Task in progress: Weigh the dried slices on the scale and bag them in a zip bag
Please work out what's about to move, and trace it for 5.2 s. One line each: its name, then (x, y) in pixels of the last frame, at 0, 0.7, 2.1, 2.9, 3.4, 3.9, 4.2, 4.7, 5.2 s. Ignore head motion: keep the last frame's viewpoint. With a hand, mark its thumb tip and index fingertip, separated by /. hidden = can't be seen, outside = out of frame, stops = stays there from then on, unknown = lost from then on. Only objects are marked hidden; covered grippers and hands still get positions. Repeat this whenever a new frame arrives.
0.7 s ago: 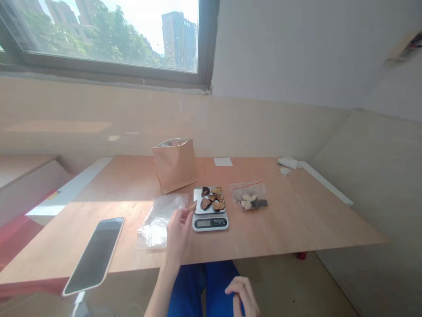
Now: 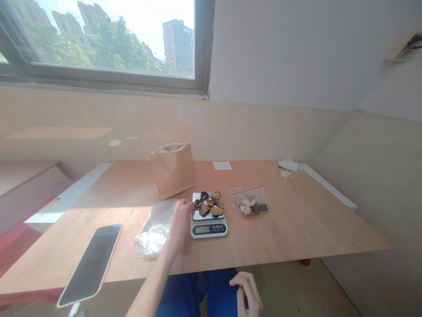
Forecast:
brown paper pouch: (173, 171) (175, 171) (184, 191) (178, 181) (174, 170) stops
small dark-rimmed dried slice: (197, 203) (197, 204) (197, 204) (197, 204) (197, 204) (195, 203) (188, 216) (220, 248) (220, 248)
tan dried slice with dark rim: hidden hidden hidden (199, 191) (235, 205) (236, 204) (229, 207) (200, 204) (200, 203)
left hand: (192, 205)/(196, 206) (164, 146)/(161, 149) (179, 203)/(182, 201) (165, 168)/(164, 169) (174, 190)/(177, 184) (195, 205)/(197, 205) (185, 225)/(186, 224) (217, 253)/(217, 251) (216, 251)/(217, 252)
right hand: (241, 283)/(230, 288) (231, 282)/(219, 286) unknown

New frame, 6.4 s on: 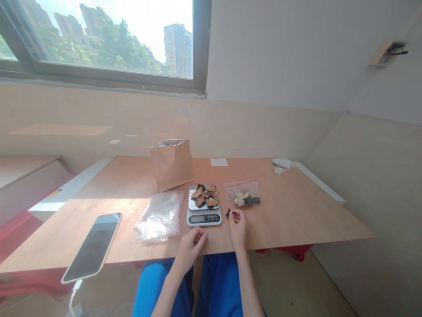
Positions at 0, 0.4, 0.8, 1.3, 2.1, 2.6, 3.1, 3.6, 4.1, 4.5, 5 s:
clear zip bag: hidden hidden (159, 215) (160, 214) (200, 208) (180, 209) (179, 210) (185, 217) stops
round dark-rimmed dried slice: (212, 202) (212, 202) (212, 202) (212, 202) (212, 202) (212, 202) (211, 203) (200, 195) (184, 218) (183, 219) hidden
round dark-rimmed dried slice: (200, 202) (200, 202) (200, 202) (200, 202) (200, 202) (200, 202) (200, 202) (199, 202) (197, 203) (198, 206) (187, 217)
left hand: (206, 234)/(206, 239) (206, 233)/(207, 239) (179, 217)/(179, 215) (175, 211)/(173, 214) (193, 215)/(192, 220) (171, 210)/(166, 215) (174, 203)/(171, 212) (183, 206)/(180, 216) (176, 204)/(175, 216) stops
right hand: (231, 212)/(231, 212) (233, 211)/(234, 212) (236, 214)/(234, 211) (234, 215)/(229, 211) (207, 212)/(204, 221) (214, 213)/(209, 212) (211, 206)/(207, 204) (202, 194)/(203, 188) (200, 209)/(193, 200) (200, 208)/(195, 206) (199, 194)/(195, 191)

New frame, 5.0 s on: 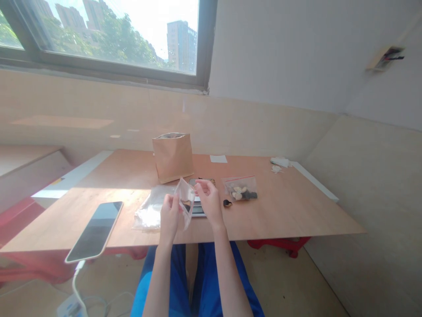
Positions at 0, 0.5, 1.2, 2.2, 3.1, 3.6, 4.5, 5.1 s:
brown dried slice: (210, 182) (210, 182) hidden hidden (200, 177) hidden hidden hidden
left hand: (178, 193)/(178, 204) (180, 191)/(178, 205) (179, 192)/(182, 197) (174, 189)/(176, 192) (181, 193)/(182, 193) (179, 195)/(174, 199) (183, 195)/(181, 197) (182, 194)/(178, 199)
right hand: (199, 184)/(196, 182) (213, 193)/(209, 187) (196, 191)/(189, 192) (196, 184)/(191, 184) (202, 177)/(199, 170) (201, 183)/(195, 180) (203, 176)/(198, 180) (201, 181)/(198, 177)

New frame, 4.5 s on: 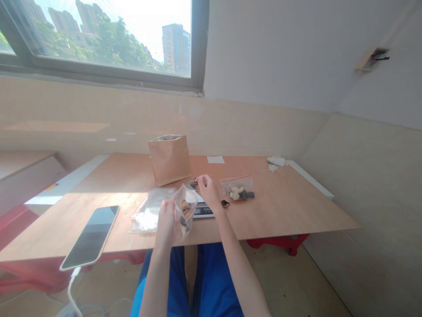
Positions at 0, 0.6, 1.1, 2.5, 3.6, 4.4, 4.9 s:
clear zip bag: (184, 210) (184, 210) (184, 209) (191, 205) (199, 215) (201, 212) (200, 212)
left hand: (179, 197)/(178, 199) (178, 196)/(175, 201) (178, 195)/(176, 200) (180, 191)/(191, 195) (179, 199)/(182, 200) (176, 198)/(179, 201) (173, 197)/(176, 200)
right hand: (200, 178)/(195, 182) (198, 183)/(195, 179) (196, 188)/(195, 188) (190, 211)/(191, 191) (225, 200)/(223, 205) (233, 198)/(225, 201) (227, 198)/(221, 201)

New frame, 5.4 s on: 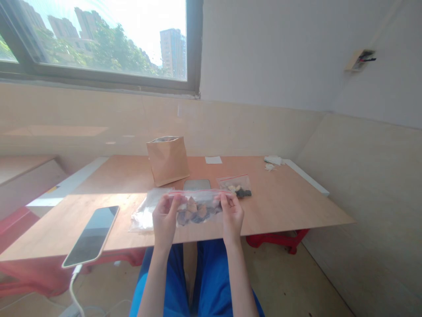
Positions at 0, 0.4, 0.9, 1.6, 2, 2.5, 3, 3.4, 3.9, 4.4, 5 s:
left hand: (179, 194)/(181, 198) (179, 194)/(181, 198) (187, 199)/(186, 198) (188, 198)/(189, 198) (187, 198)/(188, 198) (191, 200)/(190, 199) (190, 199)/(189, 198) (195, 201)/(195, 203) (195, 200)/(193, 204) (197, 205)/(197, 208) (197, 205)/(197, 206)
right hand: (223, 195)/(219, 197) (223, 195)/(219, 197) (218, 196)/(215, 196) (218, 198)/(216, 197) (217, 197)/(213, 198) (211, 198)/(209, 201) (211, 199)/(210, 202) (206, 201)/(205, 202) (207, 202)/(207, 203) (204, 205)/(202, 205) (202, 205)/(201, 206)

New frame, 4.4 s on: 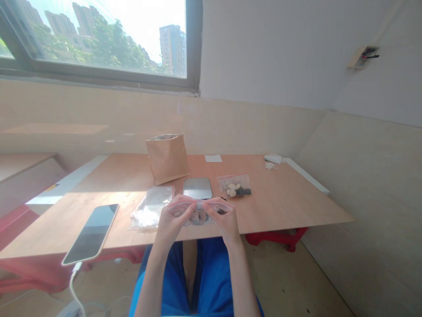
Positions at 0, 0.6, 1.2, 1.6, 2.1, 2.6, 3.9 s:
clear zip bag: (199, 212) (198, 212) (197, 210) (195, 216) (197, 218) (240, 194) (243, 194)
left hand: (196, 203)/(197, 206) (196, 204)/(197, 204) (195, 200)/(195, 199) (183, 198)/(186, 203) (173, 192)/(186, 207) (157, 197)/(169, 202) (166, 177)/(157, 176)
right hand: (203, 204)/(202, 204) (201, 203)/(200, 204) (201, 200)/(199, 201) (211, 196)/(197, 202) (222, 194)/(208, 203) (255, 176)/(247, 188) (223, 204)/(214, 198)

